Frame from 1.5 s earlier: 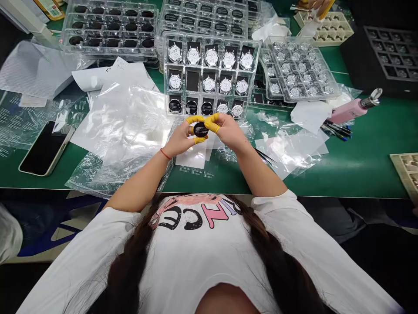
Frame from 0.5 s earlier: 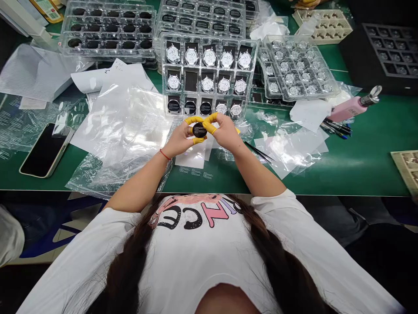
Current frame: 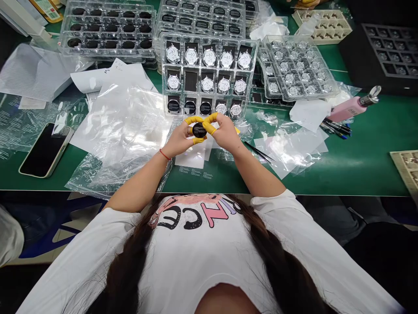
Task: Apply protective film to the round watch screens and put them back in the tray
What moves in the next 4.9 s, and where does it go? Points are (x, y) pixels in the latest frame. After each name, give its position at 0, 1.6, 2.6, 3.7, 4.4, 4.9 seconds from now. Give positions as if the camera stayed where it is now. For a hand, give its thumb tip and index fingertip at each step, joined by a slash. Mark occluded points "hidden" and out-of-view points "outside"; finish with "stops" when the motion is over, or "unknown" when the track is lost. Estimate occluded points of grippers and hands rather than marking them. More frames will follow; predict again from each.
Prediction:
round black watch screen: (199, 130) (197, 133) (199, 131) (196, 78) (193, 81) (191, 84)
round black watch screen: (173, 82) (173, 82) (173, 82) (173, 82) (173, 84) (216, 123)
yellow and white scraper card: (237, 131) (200, 131) (201, 140) hidden hidden hidden
clear sheet of printed protective films: (195, 166) (194, 167) (194, 167) (205, 144) (205, 164) (204, 175)
left hand: (205, 141)/(202, 122) (204, 143)/(202, 128) (204, 144)/(202, 125) (197, 150)/(206, 133) unknown
right hand: (203, 123)/(204, 125) (202, 130)/(201, 132) (208, 139)/(201, 140) (195, 74)/(198, 74) (175, 88)/(176, 81) (211, 124)/(210, 118)

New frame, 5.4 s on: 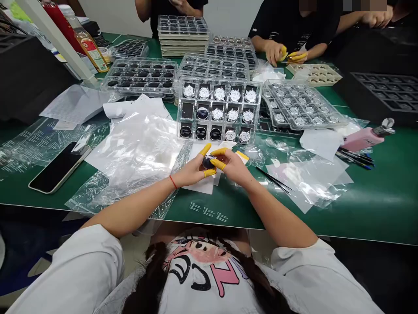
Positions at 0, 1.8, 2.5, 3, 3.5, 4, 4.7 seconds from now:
round black watch screen: (209, 162) (200, 153) (200, 155) (207, 159) (205, 165) (204, 160) (205, 153)
small white wiping cloth: (239, 147) (239, 147) (239, 147) (227, 146) (203, 163) (203, 158) (207, 162)
clear sheet of printed protective films: (210, 198) (209, 187) (209, 190) (205, 195) (203, 199) (205, 195) (207, 189)
left hand: (217, 172)/(213, 145) (211, 158)/(205, 142) (210, 161)/(206, 145) (216, 168)/(209, 150) (216, 175)/(214, 156) (216, 171)/(212, 153) (215, 163)/(204, 144)

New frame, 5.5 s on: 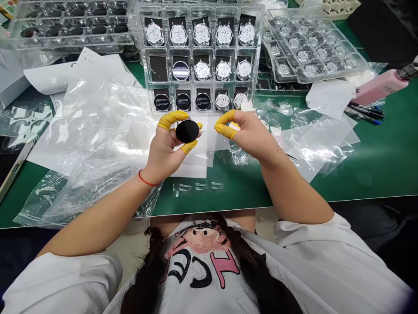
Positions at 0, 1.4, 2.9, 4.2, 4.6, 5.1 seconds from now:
round black watch screen: (187, 131) (199, 143) (197, 141) (196, 143) (194, 140) (189, 135)
yellow and white scraper card: hidden hidden hidden (200, 123) (196, 144) (196, 147)
clear sheet of printed protective films: (199, 173) (197, 186) (198, 186) (195, 189) (195, 187) (193, 183)
left hand: (199, 148)/(187, 117) (210, 159)/(202, 131) (208, 156)/(201, 129) (207, 157)/(199, 132) (206, 154)/(198, 131) (205, 152)/(192, 126)
right hand: (215, 129)/(216, 129) (202, 135)/(207, 138) (216, 128)/(218, 124) (202, 129)/(197, 124) (206, 141)/(196, 140) (208, 145)/(197, 143)

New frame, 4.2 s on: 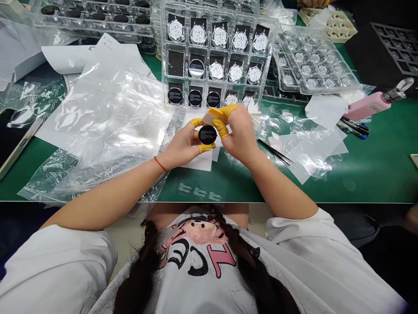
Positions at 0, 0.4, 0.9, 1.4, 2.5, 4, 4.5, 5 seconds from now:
round black watch screen: (208, 134) (205, 132) (202, 126) (206, 133) (203, 114) (175, 65) stops
round black watch screen: (216, 71) (216, 71) (216, 71) (216, 71) (216, 71) (204, 125) (205, 133) (212, 140)
yellow and white scraper card: (213, 116) (208, 134) (208, 136) (209, 139) hidden hidden (252, 129) (252, 129)
clear sheet of printed protective films: (201, 178) (201, 177) (201, 171) (199, 177) (198, 173) (204, 177) (210, 177) (206, 180)
left hand: (216, 148)/(210, 125) (215, 146)/(208, 125) (215, 143)/(205, 119) (215, 148)/(210, 125) (209, 137)/(202, 111) (213, 135)/(208, 121) (216, 149)/(211, 113) (220, 156)/(217, 115)
right hand: (215, 122)/(210, 117) (217, 134)/(207, 132) (219, 137)/(208, 135) (216, 138)/(208, 139) (201, 103)/(201, 90) (208, 123)/(205, 120) (214, 135)/(212, 133) (210, 140)/(208, 136)

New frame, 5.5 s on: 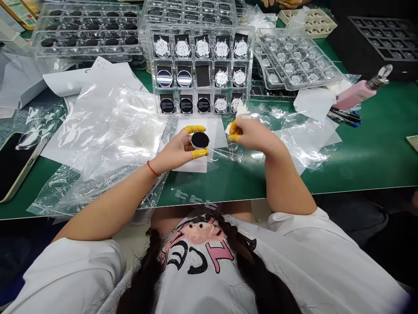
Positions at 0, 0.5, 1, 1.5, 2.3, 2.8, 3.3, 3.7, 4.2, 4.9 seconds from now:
small white wiping cloth: (242, 111) (238, 114) (196, 128) (199, 124) (230, 115) stops
clear sheet of printed protective films: (199, 181) (199, 181) (199, 179) (198, 179) (205, 173) (205, 175) (200, 182) stops
left hand: (210, 152)/(205, 131) (208, 151)/(201, 131) (207, 148)/(200, 129) (209, 150)/(199, 131) (203, 149)/(195, 126) (206, 152)/(199, 128) (210, 157)/(205, 132) stops
right hand: (232, 138)/(232, 137) (241, 116)/(239, 116) (199, 134)/(193, 134) (201, 128)/(197, 127) (210, 132)/(208, 134) (206, 140)/(206, 141) (212, 131)/(217, 135) (208, 137)/(210, 138) stops

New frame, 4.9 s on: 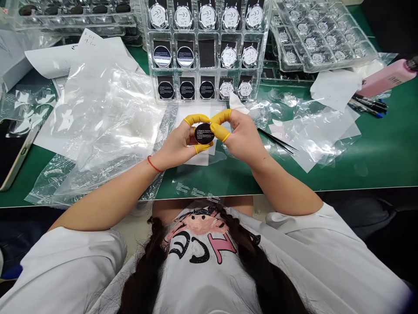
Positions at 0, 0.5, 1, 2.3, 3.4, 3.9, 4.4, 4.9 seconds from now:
round black watch screen: (204, 133) (201, 127) (199, 125) (205, 134) (197, 123) (192, 117) (197, 124) (198, 126)
yellow and white scraper card: hidden (238, 121) (241, 100) (211, 116) (203, 131) (203, 133) (204, 128) (204, 129)
clear sheet of printed protective films: (200, 177) (196, 175) (195, 174) (194, 180) (192, 175) (191, 169) (194, 170) (195, 171)
left hand: (213, 150)/(207, 122) (210, 144)/(203, 117) (209, 139)/(201, 115) (213, 148)/(209, 127) (211, 140)/(202, 116) (206, 134)/(195, 108) (206, 137)/(198, 114) (206, 139)/(200, 116)
right hand: (210, 125)/(212, 127) (231, 120)/(236, 115) (250, 112)/(245, 108) (216, 116)/(215, 116) (210, 130)/(203, 129) (207, 133)/(201, 133) (206, 130)/(202, 128) (206, 130)/(203, 128)

